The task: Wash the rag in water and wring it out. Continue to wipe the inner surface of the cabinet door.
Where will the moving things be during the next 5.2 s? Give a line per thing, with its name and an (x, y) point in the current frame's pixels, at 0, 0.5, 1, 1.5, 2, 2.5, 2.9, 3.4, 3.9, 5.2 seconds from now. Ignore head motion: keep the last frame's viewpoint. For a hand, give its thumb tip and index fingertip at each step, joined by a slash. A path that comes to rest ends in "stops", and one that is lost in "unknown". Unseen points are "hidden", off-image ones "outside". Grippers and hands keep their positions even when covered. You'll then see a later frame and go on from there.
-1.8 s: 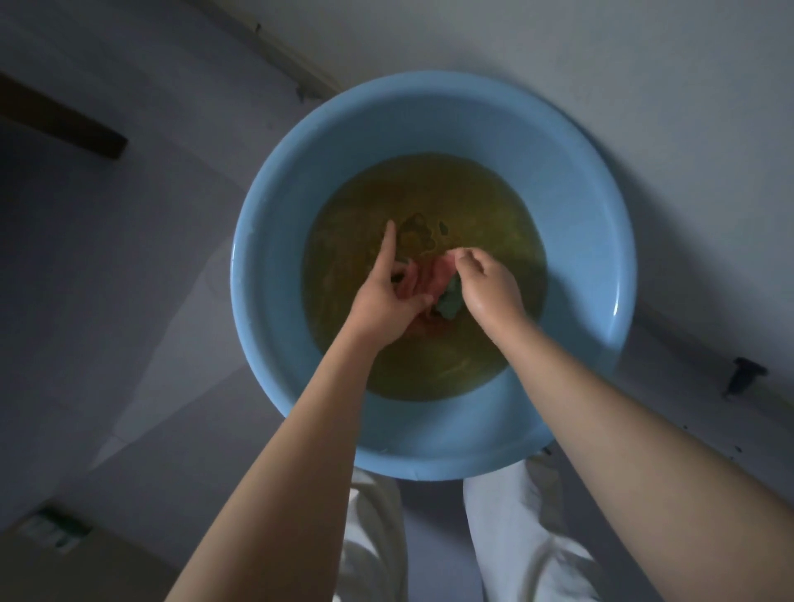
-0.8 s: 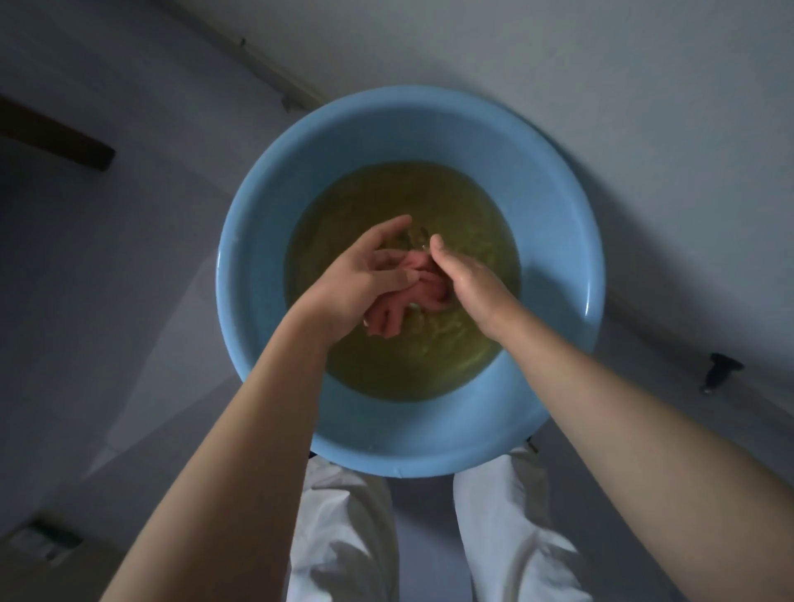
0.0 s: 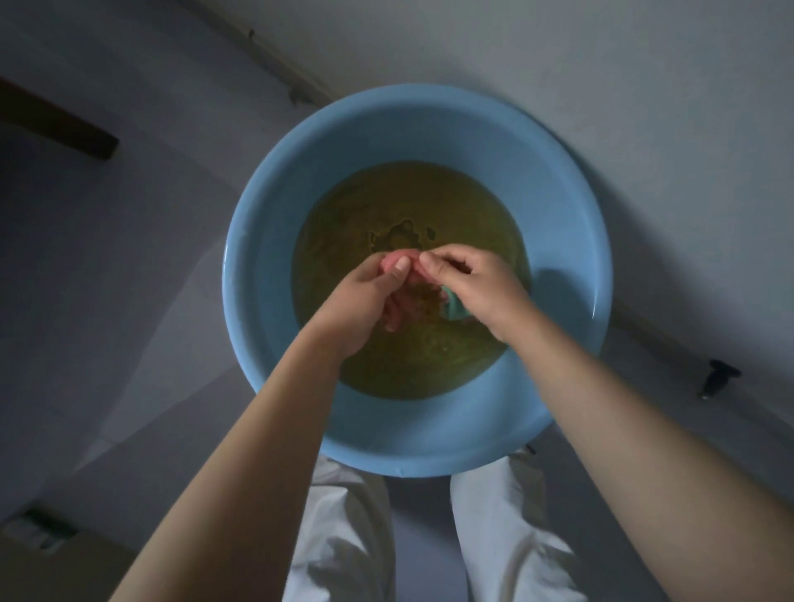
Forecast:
pink and green rag: (412, 283) (400, 251) (426, 273) (432, 266) (434, 266) (441, 266) (443, 265) (434, 264) (442, 281) hidden
left hand: (405, 261)/(417, 266) (392, 242)/(400, 241) (412, 245)/(414, 245) (428, 249)/(434, 246) (429, 265)/(435, 260) (422, 260)/(428, 256) (388, 243)/(425, 252) (411, 240)/(436, 246) (414, 258)/(436, 264) unknown
right hand: (416, 251)/(411, 261) (423, 231)/(415, 244) (430, 245)/(433, 222) (449, 217)/(442, 238) (442, 209)/(433, 244) (449, 207)/(436, 263) (450, 231)/(441, 221) (444, 209)/(425, 250) (447, 228)/(427, 271) unknown

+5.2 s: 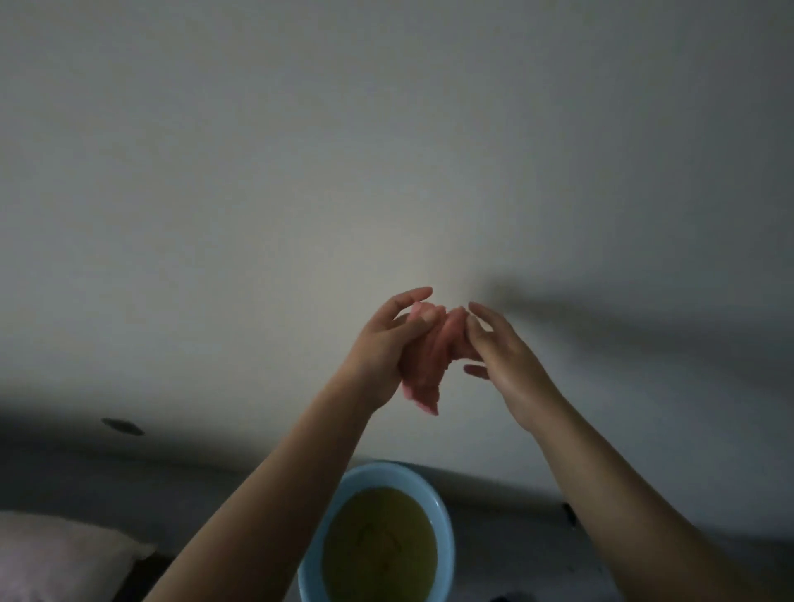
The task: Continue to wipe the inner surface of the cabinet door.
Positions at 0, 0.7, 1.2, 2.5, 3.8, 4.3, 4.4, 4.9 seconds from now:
pink and green rag: (431, 351) outside hidden hidden hidden hidden hidden hidden
left hand: (434, 315)/(434, 296) outside unknown
right hand: (466, 315)/(460, 303) outside unknown

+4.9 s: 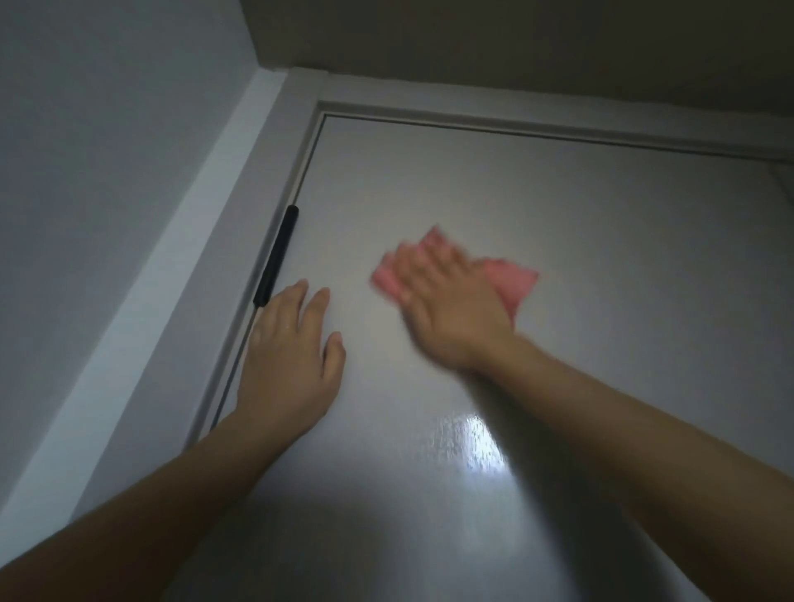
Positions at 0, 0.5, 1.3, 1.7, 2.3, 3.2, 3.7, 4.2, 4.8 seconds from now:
pink and green rag: (454, 277) (518, 361) outside outside outside outside outside outside outside
left hand: (334, 333)/(318, 292) (420, 318)/(398, 283) (688, 342)/(652, 302) (721, 370)/(686, 341) (721, 372)/(689, 341) outside/(784, 378) outside outside/(776, 432) (628, 537)/(613, 471)
right hand: (408, 288)/(392, 252) (473, 388)/(444, 341) (780, 282)/(766, 248) outside outside outside outside outside outside/(779, 406)

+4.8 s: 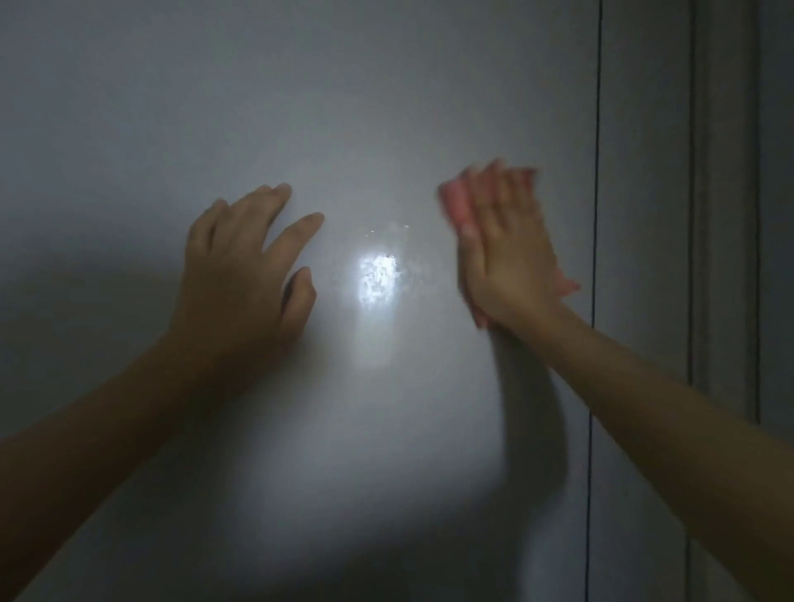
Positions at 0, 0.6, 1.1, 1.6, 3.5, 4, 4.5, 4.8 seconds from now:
pink and green rag: (502, 242) (292, 280) (135, 255) outside (84, 413) (342, 326) (399, 313) (375, 556)
left hand: (294, 269)/(302, 218) (50, 307)/(61, 249) outside outside outside (35, 541)/outside (166, 489)/(71, 423) (243, 492)/(158, 432)
right hand: (470, 221)/(480, 167) (237, 267)/(250, 202) (61, 247)/(66, 173) outside (21, 436)/(32, 358) (301, 317)/(334, 260) (358, 305)/(366, 244) outside

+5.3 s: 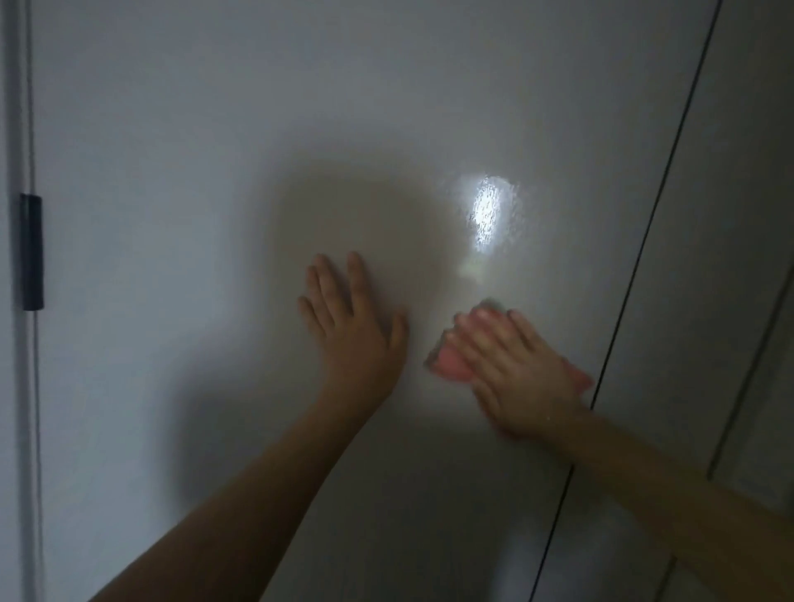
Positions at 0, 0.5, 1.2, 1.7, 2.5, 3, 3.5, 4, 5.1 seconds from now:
pink and green rag: (506, 360) (593, 359) (630, 450) (582, 456) (574, 525) (519, 505) (425, 518) (305, 565) (141, 512)
left hand: (402, 305)/(350, 255) (417, 295)/(346, 255) (418, 293)/(346, 257) (400, 326)/(351, 276) (435, 476)/(413, 422) (378, 532)/(364, 477) (309, 535)/(303, 482) (228, 548)/(220, 496) (23, 550)/(14, 509)
right hand: (475, 369)/(457, 321) (564, 345)/(574, 294) (629, 438)/(672, 424) (577, 444)/(622, 432) (573, 518)/(616, 505) (510, 498)/(547, 472) (392, 507)/(410, 470) (268, 568)/(267, 520) (96, 518)/(88, 470)

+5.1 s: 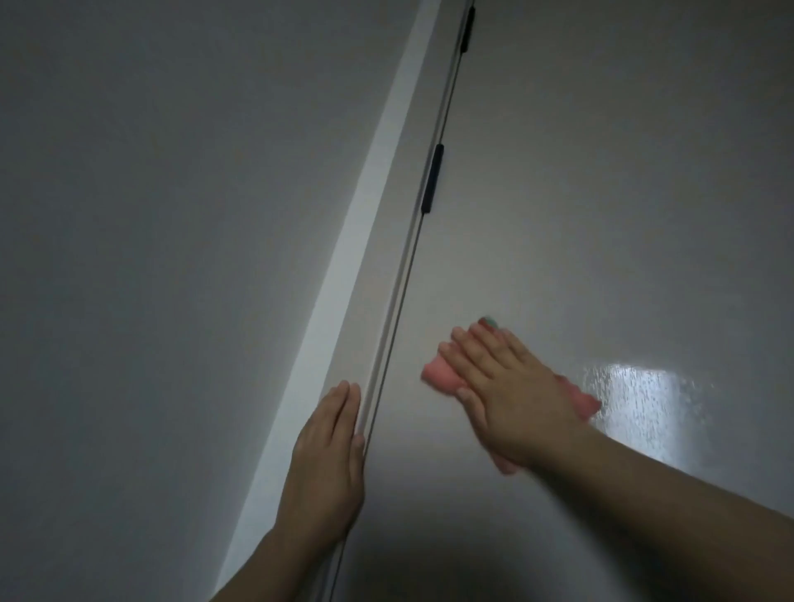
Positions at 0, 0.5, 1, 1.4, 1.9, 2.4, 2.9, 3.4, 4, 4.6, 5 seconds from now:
pink and green rag: (502, 391) (454, 367) (435, 373) (427, 354) (427, 515) (465, 502) (637, 539) outside outside outside outside
left hand: (362, 431)/(357, 387) (356, 430)/(352, 389) (354, 429)/(353, 392) (354, 426)/(351, 385) (331, 484)/(326, 433) (340, 487)/(323, 433) (334, 503)/(316, 452) (565, 538)/(523, 466) (698, 560)/(643, 481) outside outside
right hand: (460, 382)/(448, 335) (415, 350)/(415, 310) (392, 363)/(385, 317) (385, 341)/(395, 296) (380, 529)/(374, 480) (413, 506)/(409, 444) (580, 529)/(573, 453) (779, 502)/(782, 426) outside outside outside

